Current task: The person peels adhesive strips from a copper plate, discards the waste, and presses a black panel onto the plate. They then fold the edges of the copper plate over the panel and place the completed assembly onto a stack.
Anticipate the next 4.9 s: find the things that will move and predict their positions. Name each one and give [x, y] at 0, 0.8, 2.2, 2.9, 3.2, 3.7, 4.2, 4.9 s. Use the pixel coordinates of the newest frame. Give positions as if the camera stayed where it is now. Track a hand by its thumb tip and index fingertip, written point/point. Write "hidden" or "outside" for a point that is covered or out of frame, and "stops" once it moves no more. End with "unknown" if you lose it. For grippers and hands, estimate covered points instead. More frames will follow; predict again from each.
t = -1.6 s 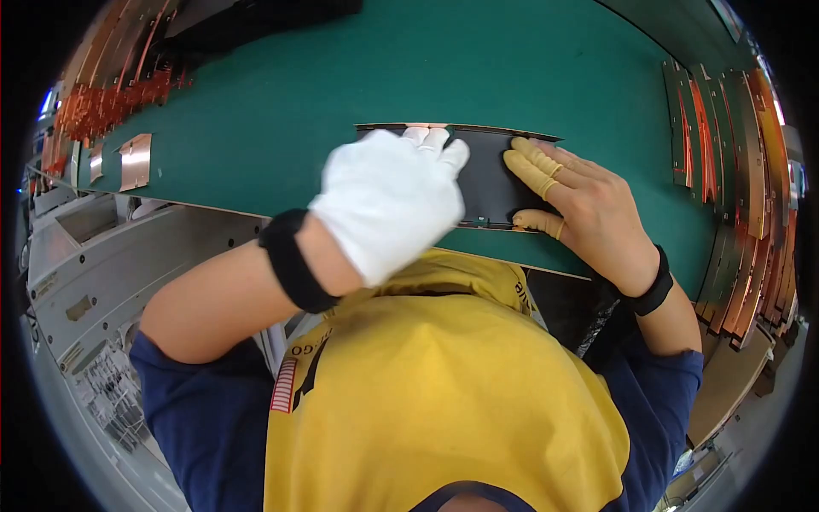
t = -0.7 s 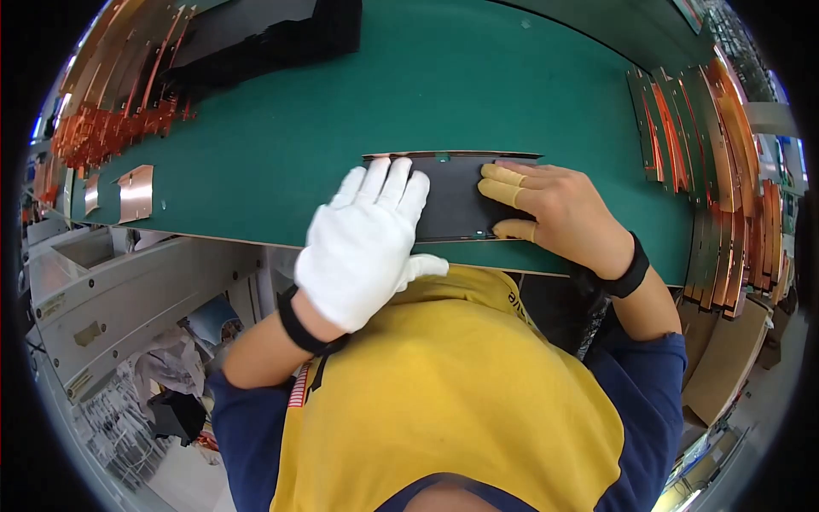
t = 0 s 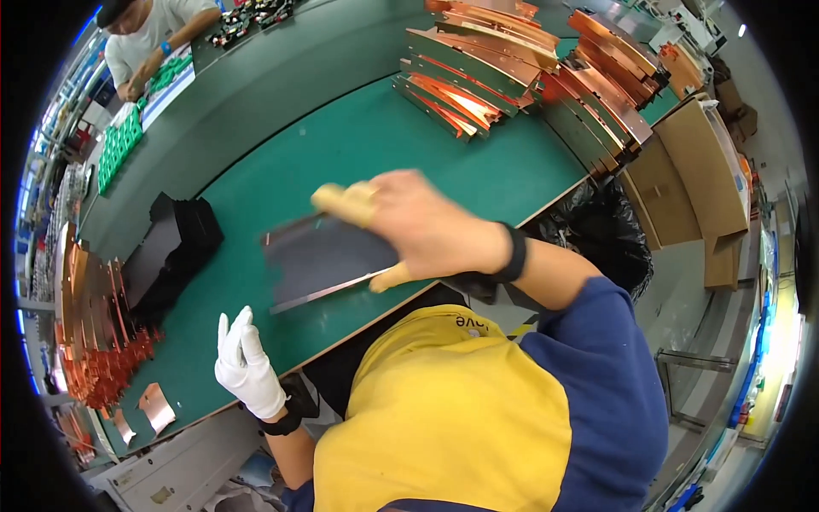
copper plate with black panel attached: [339, 256] [502, 29] hidden hidden hidden hidden hidden hidden
beige adhesive backing strip: hidden hidden [320, 315] [320, 315] [320, 315] [319, 314] [473, 160] hidden
left hand: [252, 322]/[248, 313] [279, 325]/[269, 318] [352, 341]/[342, 317] [345, 334]/[336, 313] [350, 338]/[339, 315] [346, 336]/[337, 314] [344, 332]/[341, 313] [328, 322]/[325, 313]
right hand: [380, 287]/[324, 199] [553, 53]/[556, 40] [347, 252]/[348, 248] [344, 307]/[349, 303] [363, 268]/[373, 263] [355, 266]/[364, 261] [583, 159]/[572, 152] [542, 258]/[559, 237]

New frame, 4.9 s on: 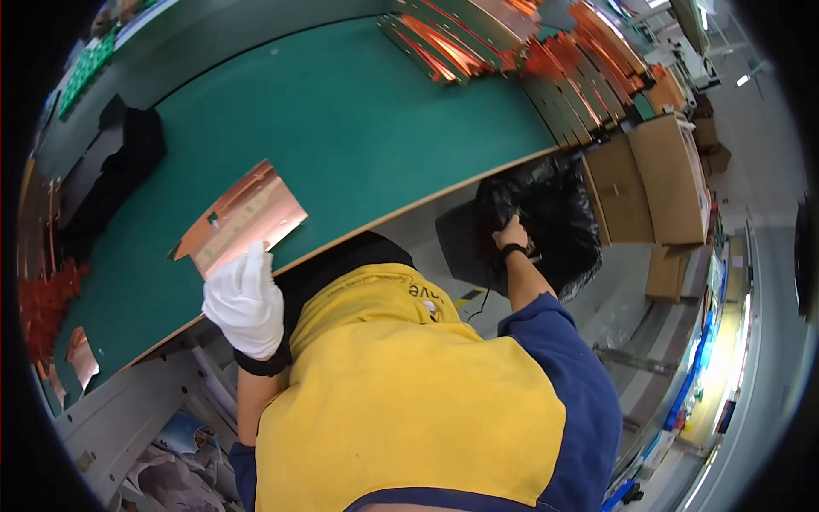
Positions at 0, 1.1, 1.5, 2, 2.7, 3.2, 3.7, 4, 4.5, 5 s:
copper plate: [246, 225] [260, 235] [265, 246] [265, 245] [266, 247] [266, 240] [267, 241] [269, 243] [265, 244] [265, 237]
beige adhesive backing strip: [241, 220] [241, 220] [241, 220] [251, 231] [257, 232] [264, 225] [261, 225] [262, 227] [253, 229] [229, 238]
left hand: [264, 254]/[262, 239] [285, 273]/[281, 250] [284, 276]/[288, 261] [287, 281]/[291, 262] [287, 285]/[292, 264] [291, 277]/[291, 257] [288, 278]/[289, 258] [289, 282]/[291, 261] [287, 278]/[289, 262] [293, 277]/[290, 255]
right hand: [493, 233]/[513, 215] [418, 258]/[424, 249] [326, 191]/[328, 182] [320, 190]/[320, 182] [326, 184]/[327, 180] [322, 183]/[324, 178] [332, 162]/[333, 155] [325, 180]/[326, 175] [321, 184]/[324, 180] [319, 160]/[320, 153]

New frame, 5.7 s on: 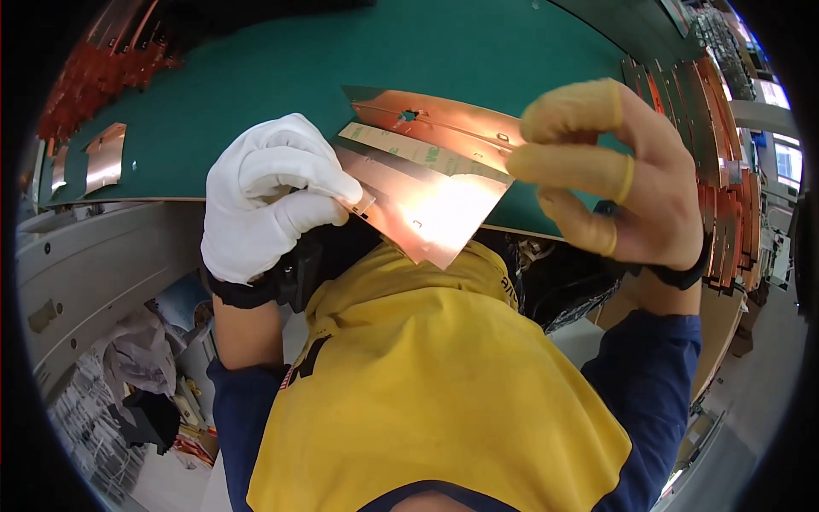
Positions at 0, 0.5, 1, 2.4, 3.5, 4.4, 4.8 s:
copper plate: [429, 177] [422, 165] [423, 206] [426, 209] [395, 112] [391, 105] [398, 135]
beige adhesive backing strip: [422, 152] [419, 146] [419, 182] [434, 192] hidden hidden hidden
left hand: [352, 215]/[351, 192] [341, 190]/[346, 170] [343, 217]/[348, 199] [361, 233]/[365, 223] [398, 162]/[399, 161] [404, 163]/[407, 152] [394, 185]/[402, 175]
right hand: [546, 180]/[533, 150] [532, 177]/[517, 165] [495, 171]/[489, 163] [503, 206]/[487, 201] [567, 264]/[573, 266] outside outside

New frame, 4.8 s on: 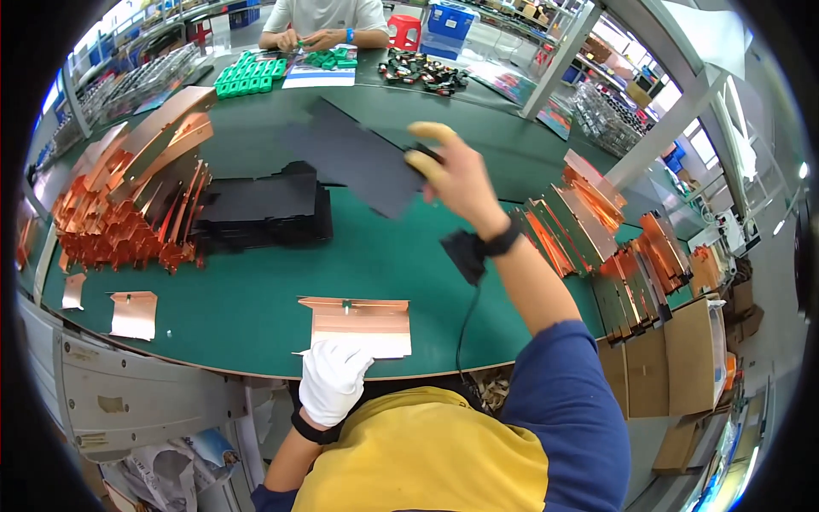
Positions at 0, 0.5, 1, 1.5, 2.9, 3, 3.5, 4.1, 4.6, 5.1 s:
copper plate: [361, 328] [354, 333] [361, 338] [371, 360] [358, 340] stops
black notched panel: [358, 160] [413, 308] [365, 294] [361, 331] stops
right hand: [408, 160]/[411, 149] [455, 290]/[455, 281] [432, 271]/[426, 267] [412, 301]/[409, 291] [411, 311]/[404, 303] [411, 310]/[403, 303] [413, 310]/[403, 305] [412, 310]/[401, 304] [413, 312]/[402, 306] [416, 308]/[405, 295]

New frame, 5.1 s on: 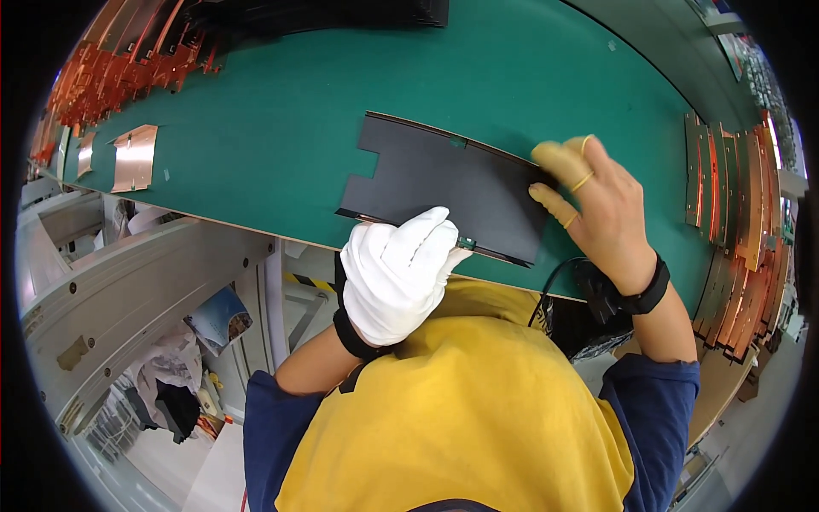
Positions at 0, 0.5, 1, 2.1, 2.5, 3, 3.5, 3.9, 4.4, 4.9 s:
copper plate: [449, 197] [451, 191] [455, 182] [441, 169] [465, 168] [487, 325] [484, 391] [488, 404] [504, 347] [509, 359]
black notched panel: [448, 188] [451, 181] [450, 171] [438, 157] [475, 125] [584, 328] [537, 416] [533, 428] [553, 363] [569, 361]
left hand: [449, 249]/[446, 231] [461, 246]/[456, 238] [467, 235]/[456, 226] [460, 211]/[438, 209] [465, 287]/[376, 173] [458, 278]/[512, 236] [472, 366]/[543, 324] [466, 348]/[553, 315] [493, 283]/[578, 267] [490, 241]/[601, 305]
right hand: [549, 184]/[546, 162] [519, 150]/[517, 141] [481, 134]/[488, 122] [417, 98]/[440, 80] [520, 149]/[521, 135] [533, 341]/[538, 317] [522, 397]/[539, 378] [528, 413]/[551, 389] [531, 369]/[573, 362] [498, 431]/[545, 381]

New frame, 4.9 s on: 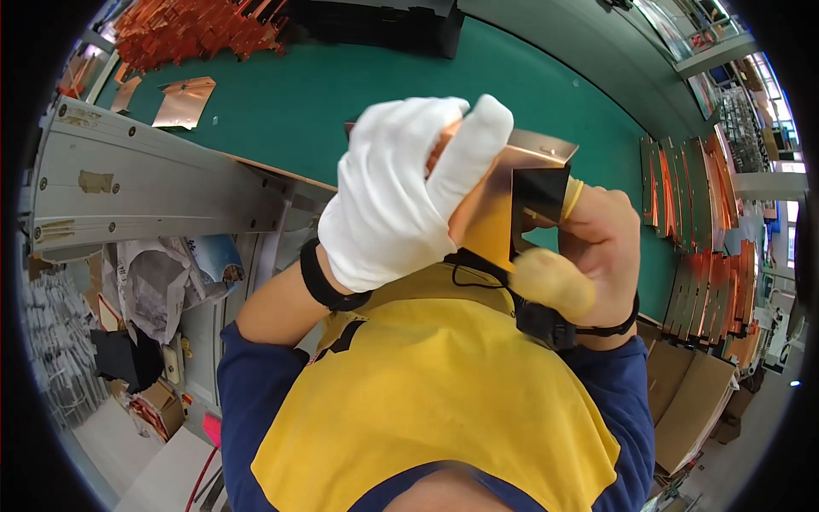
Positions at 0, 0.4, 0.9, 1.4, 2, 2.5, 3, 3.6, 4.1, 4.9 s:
copper plate: [490, 205] [463, 178] [513, 154] [496, 188] [509, 187] [487, 174] [495, 172] [496, 176] [495, 179] [507, 185]
black notched panel: [531, 205] [480, 189] [513, 157] [500, 192] [509, 196] [486, 179] [500, 178] [504, 188] [494, 184] [509, 194]
left hand: [474, 166]/[517, 97] [453, 159]/[446, 72] [446, 178]/[447, 108] [454, 199]/[468, 181] [478, 207]/[473, 188] [421, 193]/[417, 166] [496, 228]/[481, 194] [489, 226]/[491, 198] [457, 216]/[449, 197] [499, 250]/[487, 171]
right hand: [489, 258]/[519, 238] [472, 265]/[494, 243] [461, 214]/[459, 198] [540, 219]/[532, 179] [527, 223]/[512, 177] [540, 195]/[543, 176] [522, 208]/[523, 173] [510, 214]/[495, 163] [548, 204]/[542, 183] [507, 216]/[496, 166]

